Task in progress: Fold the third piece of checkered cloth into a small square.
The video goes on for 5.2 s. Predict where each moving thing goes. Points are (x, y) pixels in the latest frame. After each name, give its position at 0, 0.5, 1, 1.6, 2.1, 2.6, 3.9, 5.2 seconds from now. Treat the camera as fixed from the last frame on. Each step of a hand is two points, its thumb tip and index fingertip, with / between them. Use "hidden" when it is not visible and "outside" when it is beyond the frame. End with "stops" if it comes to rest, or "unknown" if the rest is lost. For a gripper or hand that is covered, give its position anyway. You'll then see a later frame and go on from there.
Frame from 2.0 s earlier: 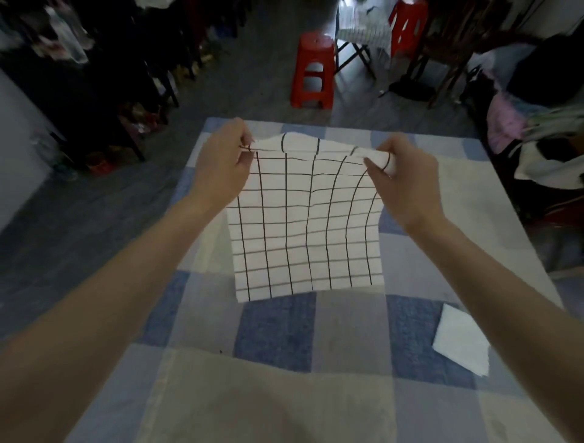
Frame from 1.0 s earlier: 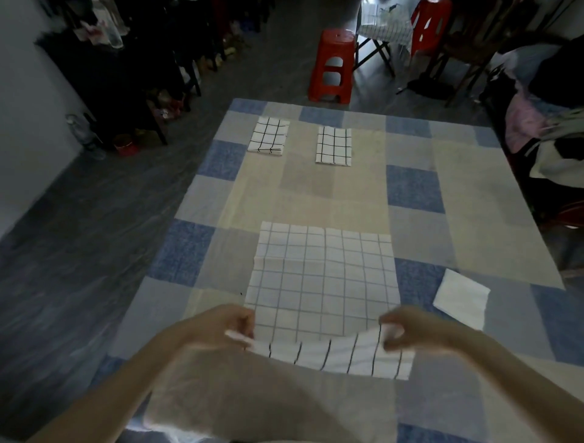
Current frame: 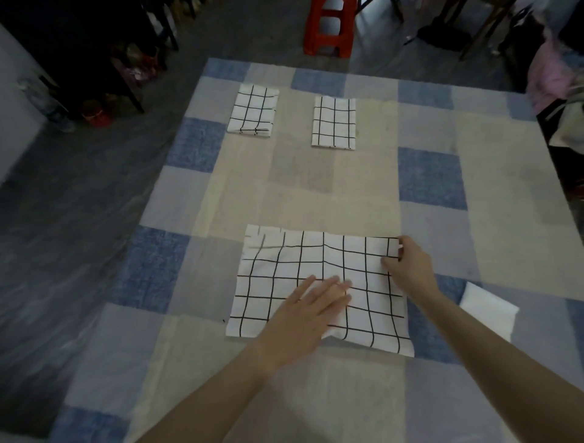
white checkered cloth: (319, 288) (320, 285) (319, 288) (319, 288) (319, 288) (319, 288) (357, 289) (341, 306)
left hand: (323, 317)/(346, 293) (315, 311)/(317, 277) (319, 326)/(316, 282) (307, 311)/(311, 278) (324, 314)/(328, 285) (319, 349)/(319, 285) (327, 237)/(332, 229) (276, 279)/(284, 274)
right hand: (386, 257)/(389, 245) (384, 273)/(410, 266) (403, 344)/(415, 320) (329, 292)/(337, 262) (333, 311)/(338, 280) (399, 335)/(423, 307) (452, 237)/(461, 236) (391, 257)/(396, 259)

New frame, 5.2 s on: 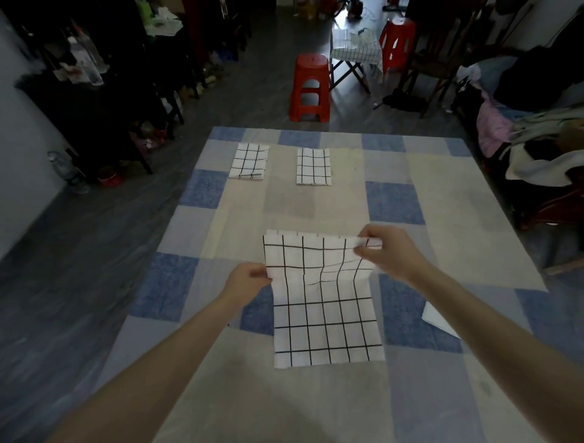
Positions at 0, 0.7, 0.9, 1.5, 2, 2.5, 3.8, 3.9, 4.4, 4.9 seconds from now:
white checkered cloth: (324, 297) (327, 322) (327, 323) (326, 324) (326, 324) (326, 324) (356, 310) (361, 317) (348, 292) (333, 329)
left hand: (271, 281)/(277, 274) (310, 316)/(316, 305) (324, 320)/(330, 296) (328, 327)/(323, 291) (326, 353)/(317, 288) (325, 356)/(316, 289) (340, 288)/(348, 285) (337, 290)/(344, 289) (314, 298)/(318, 295) (280, 360)/(304, 348)
right hand: (355, 249)/(359, 250) (362, 349)/(355, 345) (366, 359)/(358, 349) (330, 303)/(328, 287) (357, 305)/(364, 282) (345, 307)/(352, 284) (376, 274)/(378, 269) (378, 289)/(376, 279) (366, 322)/(376, 327) (349, 345)/(344, 345)

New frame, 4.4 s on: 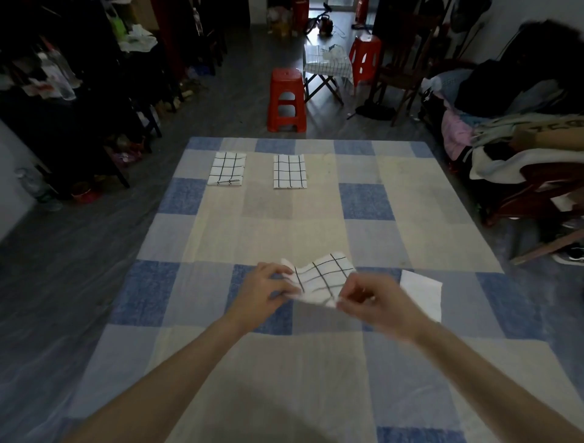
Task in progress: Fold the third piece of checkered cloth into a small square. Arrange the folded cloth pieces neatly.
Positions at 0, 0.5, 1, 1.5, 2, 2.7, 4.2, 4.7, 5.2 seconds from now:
white checkered cloth: (321, 279) (312, 320) (307, 322) (313, 316) (314, 305) (439, 317) outside outside outside
folded white napkin: (422, 294) (422, 294) (422, 294) (422, 294) (416, 294) (486, 318) outside outside outside
left hand: (292, 290)/(296, 288) (263, 355)/(286, 341) (262, 346)/(271, 341) (295, 355)/(291, 344) (272, 358)/(293, 344) (448, 316)/(435, 313) outside outside (577, 104)/(573, 109)
right hand: (339, 304)/(346, 307) (326, 332)/(322, 332) (300, 301)/(296, 295) (351, 325)/(349, 307) (428, 280)/(427, 267) (501, 315)/(503, 315) outside outside outside

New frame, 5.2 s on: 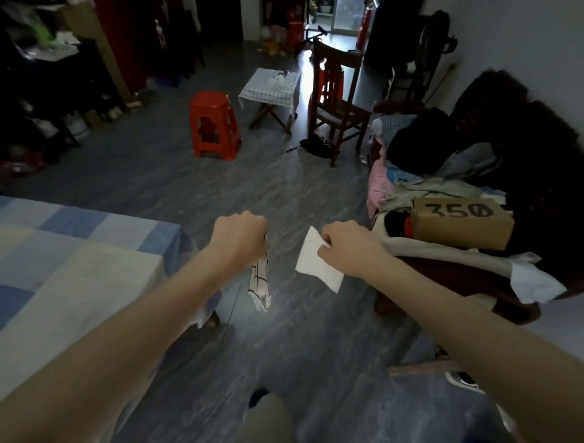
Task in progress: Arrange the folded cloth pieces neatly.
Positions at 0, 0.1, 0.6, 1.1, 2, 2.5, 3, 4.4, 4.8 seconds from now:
white checkered cloth: (260, 279) (252, 265) (202, 187) (150, 165) (68, 196) (41, 224) (13, 239) (8, 248) (8, 248)
folded white napkin: (319, 260) (307, 240) (233, 151) (167, 132) (38, 153) outside outside outside outside
left hand: (257, 232)/(252, 238) (250, 220)/(245, 225) (195, 154)/(191, 160) (135, 145)/(133, 149) (32, 198)/(33, 203) (4, 250)/(4, 243) outside outside outside
right hand: (320, 246)/(330, 248) (308, 227)/(316, 229) (241, 146)/(246, 147) (170, 128)/(174, 128) (27, 153)/(34, 148) outside outside outside outside

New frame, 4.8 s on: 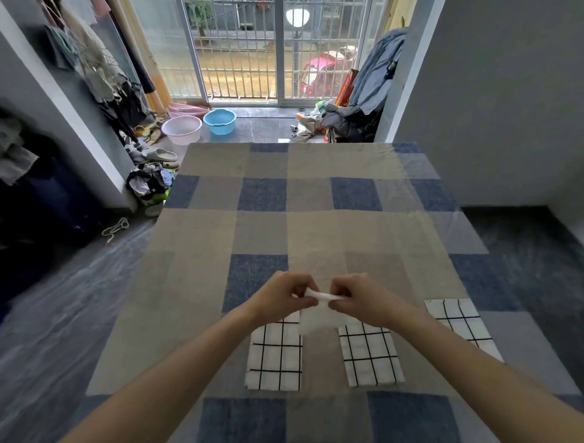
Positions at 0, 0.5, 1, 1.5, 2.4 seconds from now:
folded white napkin: (323, 308) (281, 305) (197, 320) (184, 335) (186, 336)
left hand: (316, 299)/(318, 296) (272, 303)/(271, 294) (184, 318)/(187, 310) (168, 334)/(172, 325) (183, 346)/(191, 334)
right hand: (332, 305)/(337, 303) (289, 295)/(295, 289) (254, 306)/(252, 297) (262, 311)/(260, 307) (276, 338)/(268, 333)

